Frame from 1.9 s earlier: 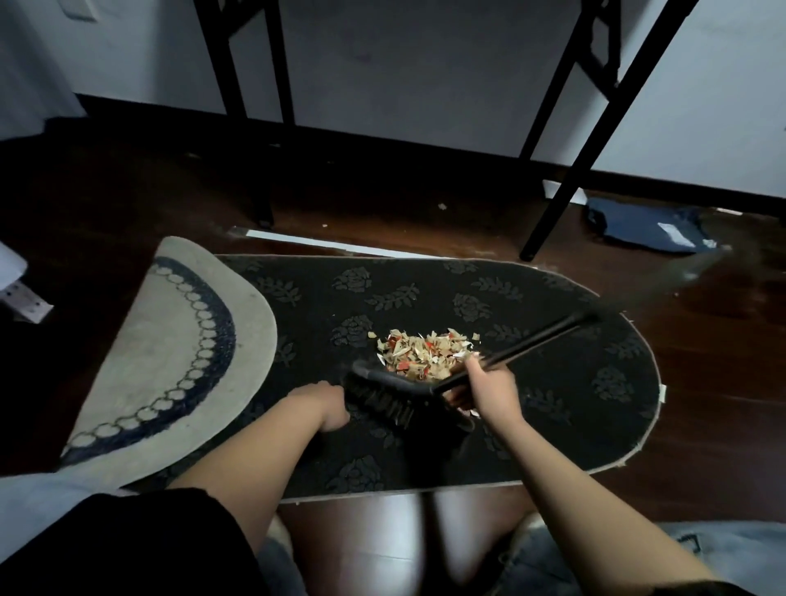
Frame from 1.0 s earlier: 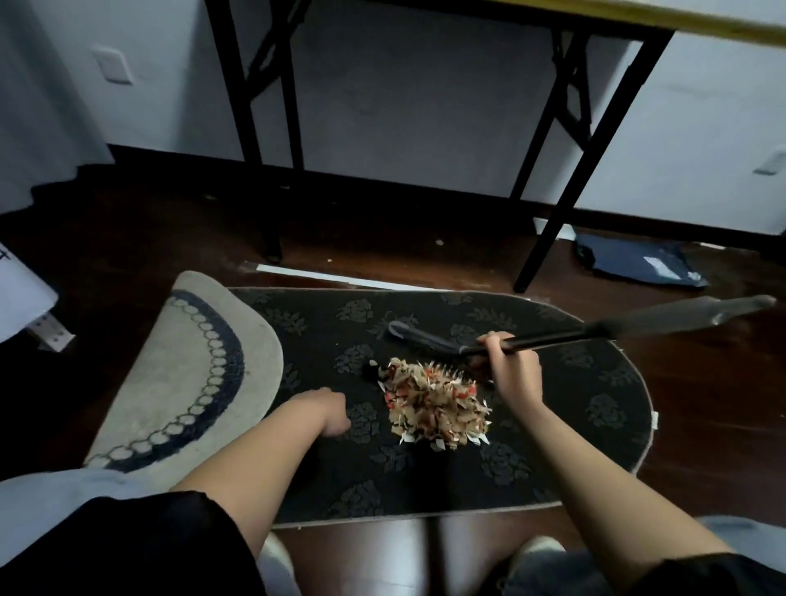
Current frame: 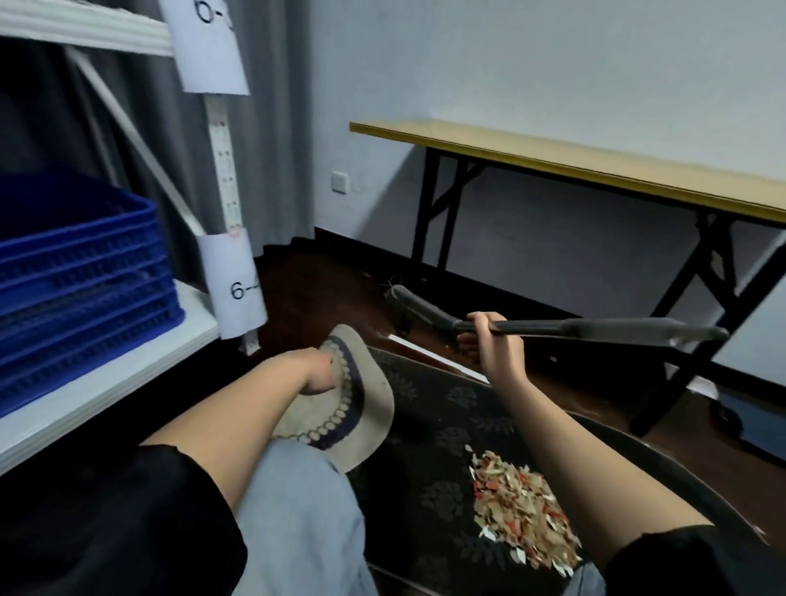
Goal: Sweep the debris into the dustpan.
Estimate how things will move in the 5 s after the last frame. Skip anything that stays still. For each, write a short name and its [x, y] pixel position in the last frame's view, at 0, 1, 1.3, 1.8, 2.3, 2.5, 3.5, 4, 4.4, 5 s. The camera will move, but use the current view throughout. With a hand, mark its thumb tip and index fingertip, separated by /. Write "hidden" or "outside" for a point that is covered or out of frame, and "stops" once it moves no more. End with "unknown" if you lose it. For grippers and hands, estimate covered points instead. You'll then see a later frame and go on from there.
black long-handled broom: [504, 327] [192, 358] [204, 364] [232, 344] [351, 279] [429, 269] [662, 433] [665, 471] [685, 505] [672, 517]
gray dustpan with metal handle: hidden [126, 546] [131, 536] [91, 526] [185, 382] [270, 344] [447, 434] [436, 453] stops
left hand: [334, 372]/[329, 353] [118, 516]/[107, 481] [161, 479]/[151, 476] [122, 432]/[120, 434] [200, 330]/[196, 332] [273, 297]/[266, 308] [451, 380]/[449, 390] [434, 393]/[432, 405] [419, 386]/[417, 398] [427, 411]/[415, 420]
right hand: [475, 315]/[464, 320] [163, 363]/[159, 384] [170, 370]/[172, 386] [201, 344]/[202, 367] [325, 276]/[318, 298] [405, 262]/[393, 286] [639, 413]/[624, 438] [648, 450]/[635, 473] [667, 481]/[653, 505] [673, 501]/[646, 509]

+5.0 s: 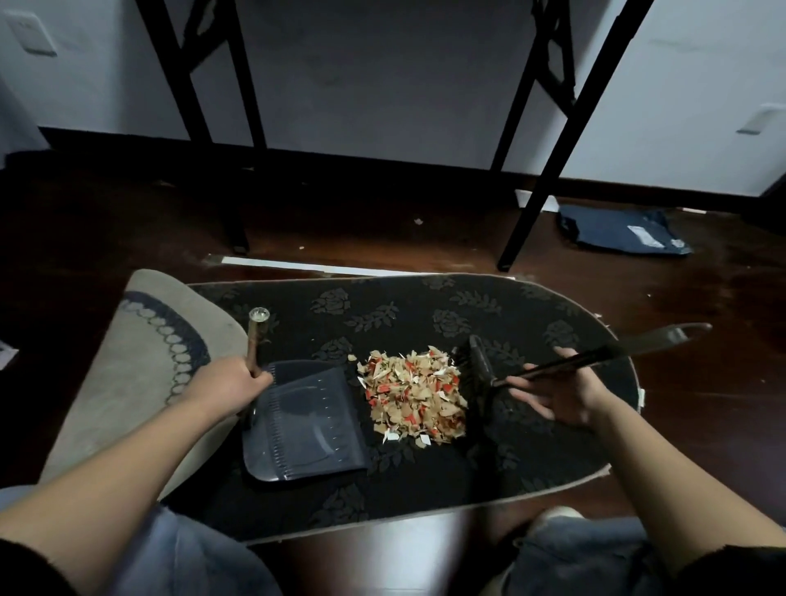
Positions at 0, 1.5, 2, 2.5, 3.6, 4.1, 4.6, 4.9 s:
black long-handled broom: [553, 367] [468, 405] [425, 412] [473, 405] [400, 433] [420, 405] [476, 450] [425, 470]
gray dustpan with metal handle: [301, 418] [310, 419] [307, 421] [299, 434] [299, 439] [297, 434] [277, 460] [274, 464]
pile of paper scraps: [413, 394] [403, 405] [356, 426] [358, 429] [328, 442] [319, 434] [316, 462] [309, 463]
left hand: [271, 368]/[256, 388] [272, 371]/[264, 391] [272, 373]/[264, 394] [263, 385]/[252, 402] [260, 391]/[254, 409] [259, 393]/[251, 410] [239, 411]/[228, 432] [234, 411]/[221, 433]
right hand: [552, 351]/[530, 368] [453, 402]/[451, 407] [413, 415]/[401, 408] [455, 403]/[444, 397] [388, 429]/[385, 441] [408, 397]/[408, 410] [469, 449]/[464, 459] [426, 474]/[419, 482]

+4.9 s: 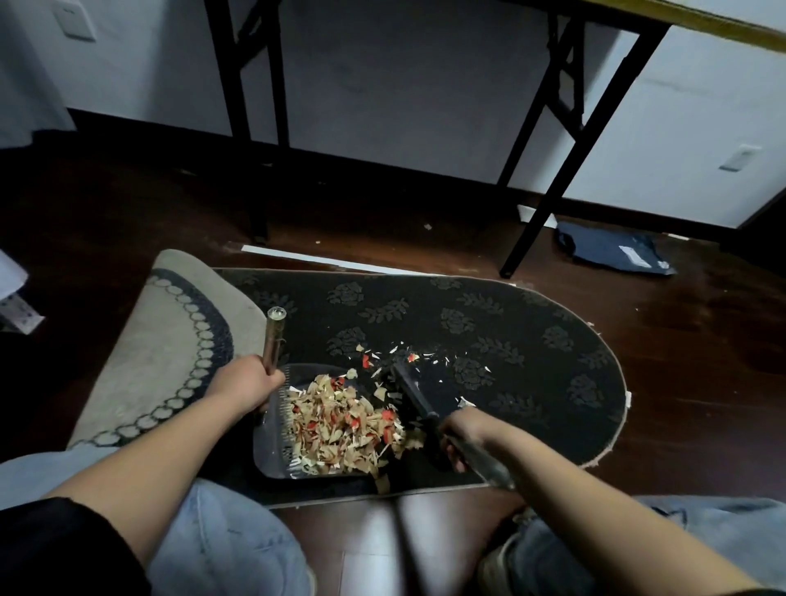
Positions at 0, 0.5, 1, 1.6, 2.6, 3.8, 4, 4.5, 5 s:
black long-handled broom: [448, 433] [399, 402] [447, 361] [472, 339] [415, 365] [489, 320] [497, 328] [512, 347] [515, 378]
gray dustpan with metal handle: [312, 421] [306, 418] [339, 394] [347, 374] [343, 379] [325, 393] [317, 401] [297, 399] [290, 396]
pile of paper scraps: [340, 425] [324, 422] [351, 394] [355, 373] [348, 381] [335, 395] [326, 401] [304, 398] [298, 395]
left hand: [278, 372]/[267, 390] [280, 369]/[270, 387] [289, 356]/[285, 372] [289, 349]/[292, 366] [295, 349]/[294, 369] [272, 362]/[270, 376] [262, 368]/[261, 387] [227, 372]/[232, 394] [220, 368]/[224, 397]
right hand: [448, 438]/[445, 441] [391, 397]/[386, 398] [435, 354]/[437, 366] [453, 332]/[454, 337] [400, 360]/[404, 366] [493, 323]/[477, 319] [487, 307]/[486, 327] [508, 340]/[502, 352] [517, 367]/[509, 380]

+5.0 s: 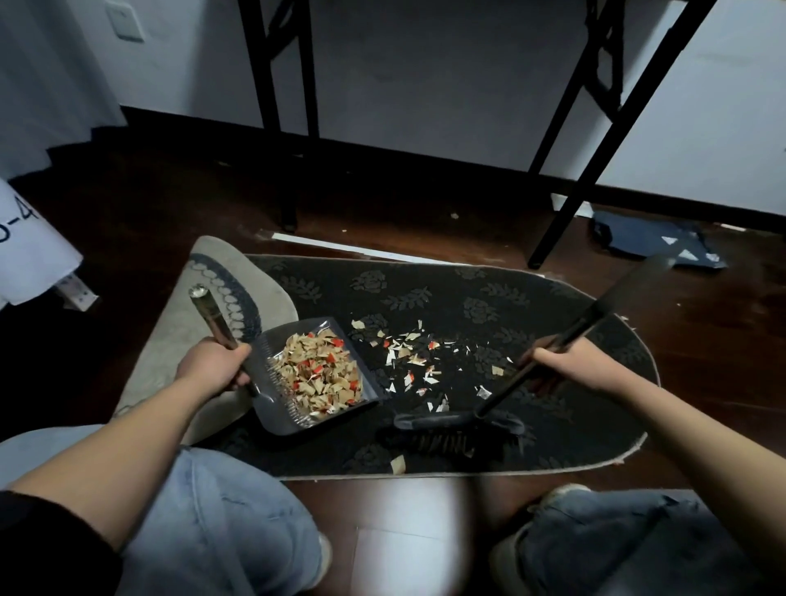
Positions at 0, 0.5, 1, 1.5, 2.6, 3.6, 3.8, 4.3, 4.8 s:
black long-handled broom: [531, 366] [505, 371] [539, 363] [531, 375] [529, 348] [473, 340] [508, 339] [531, 303] [487, 329]
gray dustpan with metal handle: [309, 375] [317, 369] [313, 363] [318, 368] [297, 350] [293, 377] [306, 378] [343, 373] [350, 372]
pile of paper scraps: [317, 374] [323, 367] [319, 361] [325, 365] [303, 348] [301, 377] [314, 378] [352, 375] [359, 372]
left hand: [245, 345]/[248, 372] [244, 345]/[250, 362] [240, 342]/[246, 359] [246, 345]/[254, 360] [223, 338]/[232, 358] [217, 357]/[223, 373] [240, 351]/[242, 372] [305, 334]/[300, 354] [314, 336]/[310, 351]
right hand: [534, 356]/[523, 368] [499, 369]/[493, 381] [536, 355]/[523, 363] [525, 370]/[516, 378] [521, 344]/[509, 351] [490, 324]/[469, 340] [524, 324]/[499, 340] [541, 288]/[526, 311] [482, 320]/[478, 339]

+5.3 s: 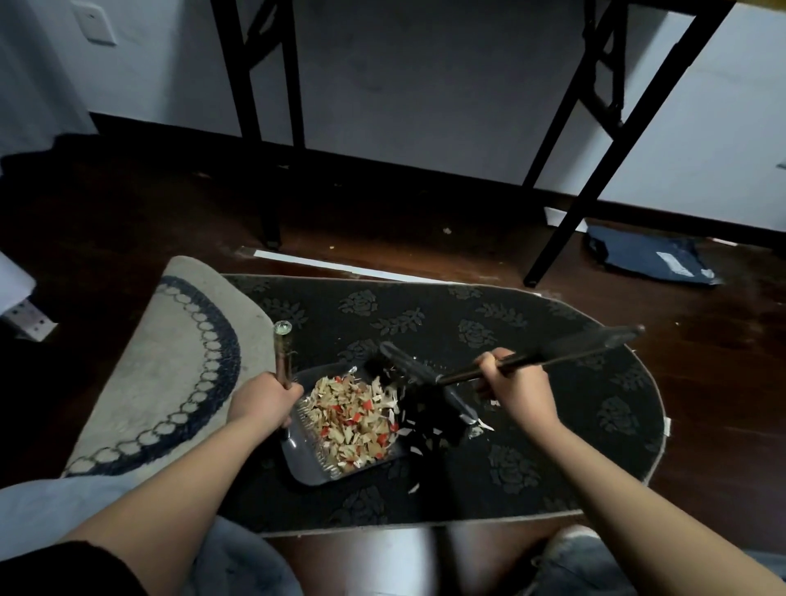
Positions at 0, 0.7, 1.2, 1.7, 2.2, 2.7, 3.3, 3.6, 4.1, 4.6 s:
black long-handled broom: [491, 367] [471, 384] [476, 391] [477, 393] [473, 400] [498, 379] [481, 393] [481, 387] [497, 385] [463, 406]
gray dustpan with metal handle: [338, 421] [334, 423] [330, 432] [328, 434] [325, 435] stops
pile of paper scraps: [350, 420] [343, 424] [345, 433] [345, 438] [337, 434] stops
left hand: [295, 384]/[290, 400] [291, 388]/[285, 404] [286, 392]/[281, 408] [282, 394]/[277, 411] [277, 396]/[273, 419] [276, 398]/[272, 424] [276, 397]/[274, 416] stops
right hand: [481, 355]/[481, 376] [461, 374]/[452, 386] [470, 383]/[472, 398] [467, 383]/[458, 391] [463, 394]/[461, 405] [494, 368]/[483, 376] [471, 385]/[461, 394] [471, 379]/[468, 391] [484, 375]/[471, 380] [448, 397]/[441, 405]

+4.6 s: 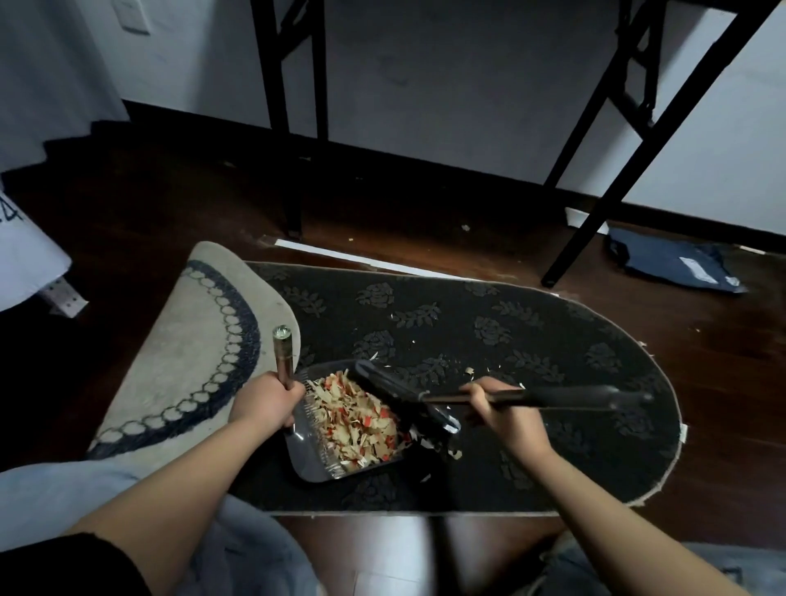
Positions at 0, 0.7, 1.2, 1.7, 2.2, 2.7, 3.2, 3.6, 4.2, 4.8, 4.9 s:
black long-handled broom: [481, 397] [486, 447] [517, 431] [480, 440] [451, 452] [514, 434] [459, 460] [418, 474] [420, 427] [447, 394] [438, 402]
gray dustpan with metal handle: [340, 419] [338, 456] [336, 468] [335, 470] [334, 468] [329, 479] [326, 494] [330, 503] [341, 443] [344, 423] [342, 423]
pile of paper scraps: [351, 421] [353, 456] [354, 469] [349, 469] [350, 468] [348, 479] [341, 492] [344, 496] [344, 434] [353, 420] [349, 419]
left hand: [297, 381]/[294, 398] [295, 412]/[286, 434] [298, 427]/[283, 456] [299, 428]/[286, 450] [297, 430]/[286, 453] [288, 433]/[277, 458] [286, 455]/[274, 480] [293, 462]/[284, 493] [300, 412]/[306, 451] [296, 402]/[303, 435] [293, 403]/[300, 434]
right hand: [468, 388]/[460, 396] [478, 432]/[471, 448] [506, 418]/[501, 432] [474, 425]/[471, 440] [445, 437]/[445, 445] [503, 420]/[496, 437] [455, 448]/[454, 454] [413, 453]/[413, 465] [402, 405]/[410, 425] [434, 382]/[423, 386] [433, 391]/[421, 388]

